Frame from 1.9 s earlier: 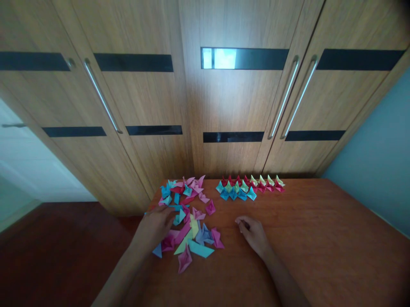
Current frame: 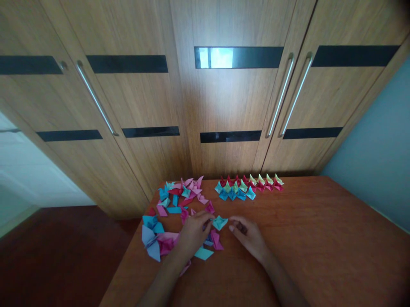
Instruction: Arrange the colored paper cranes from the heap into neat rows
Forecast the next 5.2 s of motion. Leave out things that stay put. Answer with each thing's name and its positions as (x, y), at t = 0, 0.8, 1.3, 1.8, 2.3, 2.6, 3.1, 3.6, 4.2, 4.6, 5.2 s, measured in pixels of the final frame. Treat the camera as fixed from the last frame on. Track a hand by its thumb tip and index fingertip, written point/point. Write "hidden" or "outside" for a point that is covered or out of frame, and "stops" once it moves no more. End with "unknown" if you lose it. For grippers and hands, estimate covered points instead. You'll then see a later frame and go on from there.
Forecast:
light blue paper crane: (220, 223) (261, 195) stops
light blue paper crane: (165, 203) (165, 203) (165, 203) (165, 203) (165, 203) (165, 203) (165, 203) (165, 203) (168, 200) (169, 201) (208, 215)
pink paper crane: (186, 268) (186, 268) (186, 268) (186, 268) (186, 268) (183, 262) (185, 255) (186, 246) stops
left hand: (211, 223)/(217, 221) (195, 227)/(201, 224) (194, 231)/(201, 229) (190, 228)/(196, 225) (180, 250)/(184, 244) (180, 271)/(183, 259) (180, 263)/(186, 255) (175, 222)/(177, 216) (170, 204)/(165, 203) (169, 204)/(168, 204) (201, 212)/(200, 222)
right hand: (231, 227)/(229, 221) (266, 202)/(267, 204) (264, 199)/(267, 201) (262, 203)/(266, 206) (249, 217)/(250, 221) (250, 217)/(251, 221) (250, 217)/(251, 222) (250, 217)/(251, 222) (250, 217)/(251, 221) (251, 217)/(251, 221) (241, 218)/(238, 215)

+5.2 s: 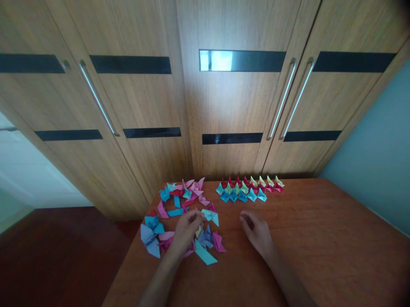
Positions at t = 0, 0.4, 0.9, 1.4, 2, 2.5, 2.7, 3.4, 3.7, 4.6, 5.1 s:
light blue paper crane: (211, 217) (219, 228) (256, 200) (272, 197) stops
light blue paper crane: (187, 194) (187, 194) (187, 194) (187, 194) (187, 194) (187, 194) (187, 194) (188, 193) (188, 193) (224, 233) (225, 234)
left hand: (204, 214)/(203, 223) (213, 223)/(212, 234) (210, 223)/(209, 236) (210, 223)/(209, 236) (210, 224)/(209, 237) (203, 218)/(203, 229) (193, 211)/(195, 213) (188, 198)/(189, 199) (186, 198)/(187, 195) (214, 234)/(224, 232) (216, 235)/(224, 233)
right hand: (243, 219)/(240, 216) (229, 234)/(224, 228) (263, 208)/(263, 208) (276, 202)/(278, 204) (274, 202)/(275, 203) (256, 215)/(256, 220) (249, 217)/(249, 222) (249, 217)/(249, 222) (249, 218)/(249, 222) (232, 234)/(230, 235) (233, 236)/(233, 240)

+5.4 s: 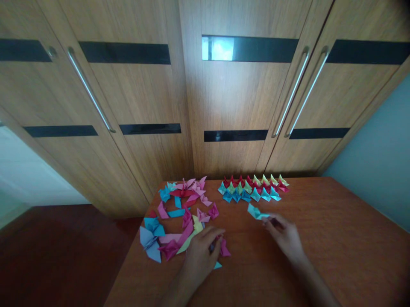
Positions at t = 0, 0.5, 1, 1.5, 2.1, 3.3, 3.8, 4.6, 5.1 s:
light blue paper crane: (255, 212) (300, 200) (295, 202) (287, 196) (284, 194) stops
small lavender paper crane: (212, 242) (212, 242) (212, 242) (212, 242) (212, 242) (212, 242) (211, 243) (214, 232) (228, 233)
left hand: (219, 238)/(227, 234) (220, 240)/(228, 238) (219, 240)/(228, 238) (219, 241)/(228, 238) (220, 241)/(228, 239) (203, 226)/(209, 222) (210, 242)/(213, 233) (203, 237)/(210, 234) (215, 234)/(223, 233)
right hand: (265, 221)/(263, 220) (307, 209)/(308, 210) (300, 207)/(303, 211) (290, 201)/(294, 204) (286, 199)/(290, 201) (283, 212)/(282, 212) (255, 220)/(252, 222) (255, 221)/(252, 221) (238, 236)/(235, 227)

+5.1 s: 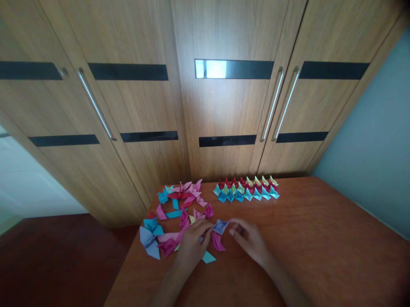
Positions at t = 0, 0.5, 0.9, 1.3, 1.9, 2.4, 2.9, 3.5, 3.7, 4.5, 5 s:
small lavender paper crane: (220, 227) (219, 233) (265, 192) (286, 193) (282, 192) stops
magenta paper crane: (218, 243) (218, 243) (218, 243) (218, 243) (218, 243) (218, 243) (218, 243) (218, 243) (223, 247) (218, 226) (225, 229)
left hand: (209, 229)/(216, 228) (210, 234)/(216, 232) (208, 236)/(214, 234) (208, 237)/(216, 235) (209, 237)/(217, 235) (208, 238)/(217, 234) (205, 234)/(211, 229) (218, 253)/(225, 240) (218, 250)/(225, 241) (214, 228)/(220, 224) (221, 228)/(221, 227)
right hand: (231, 231)/(228, 223) (228, 233)/(226, 234) (273, 200)/(273, 200) (290, 197)/(294, 198) (285, 196)/(290, 197) (286, 197)/(291, 197) (264, 207)/(262, 209) (248, 218)/(247, 221) stops

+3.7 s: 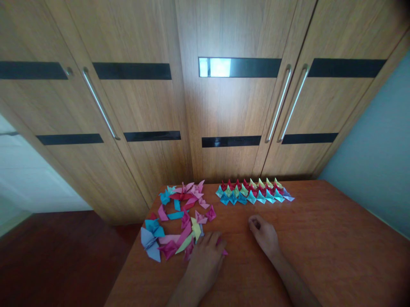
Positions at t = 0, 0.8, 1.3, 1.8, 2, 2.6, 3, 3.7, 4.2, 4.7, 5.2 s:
magenta paper crane: (224, 252) (220, 231) (228, 233) (228, 232) (227, 231) (248, 217) (292, 204) (289, 202) stops
left hand: (219, 255)/(226, 246) (216, 232)/(222, 227) (223, 232)/(222, 230) (225, 234)/(225, 232) (224, 232)/(223, 230) (226, 241)/(228, 235) (228, 245)/(233, 242) (227, 245)/(233, 244) (227, 247)/(234, 246) (225, 244)/(231, 243) (209, 223)/(213, 217)
right hand: (251, 221)/(249, 224) (251, 221)/(249, 224) (249, 221)/(248, 224) (245, 227)/(237, 229) (237, 234)/(235, 230) (255, 221)/(254, 220) (297, 211)/(299, 212) (291, 207)/(295, 209) (292, 208)/(296, 210) (259, 218)/(258, 220) (253, 220)/(253, 223)

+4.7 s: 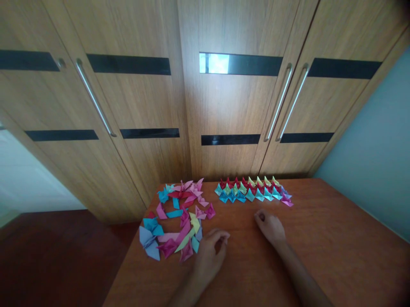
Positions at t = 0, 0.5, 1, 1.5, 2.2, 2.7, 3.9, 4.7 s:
magenta paper crane: (210, 211) (210, 211) (212, 210) (229, 223) (231, 234) (232, 236) (279, 201) (279, 202)
left hand: (225, 241)/(232, 241) (209, 221)/(213, 215) (210, 214)/(212, 211) (219, 223)/(225, 221) (224, 233)/(229, 230) (225, 236)/(231, 231) (228, 241)/(236, 233) (200, 240)/(206, 234)
right hand: (258, 215)/(257, 218) (253, 218)/(252, 221) (253, 219)/(252, 221) (251, 218)/(251, 221) (235, 235)/(234, 237) (238, 236)/(237, 239) (282, 208)/(284, 209) (250, 223)/(252, 228)

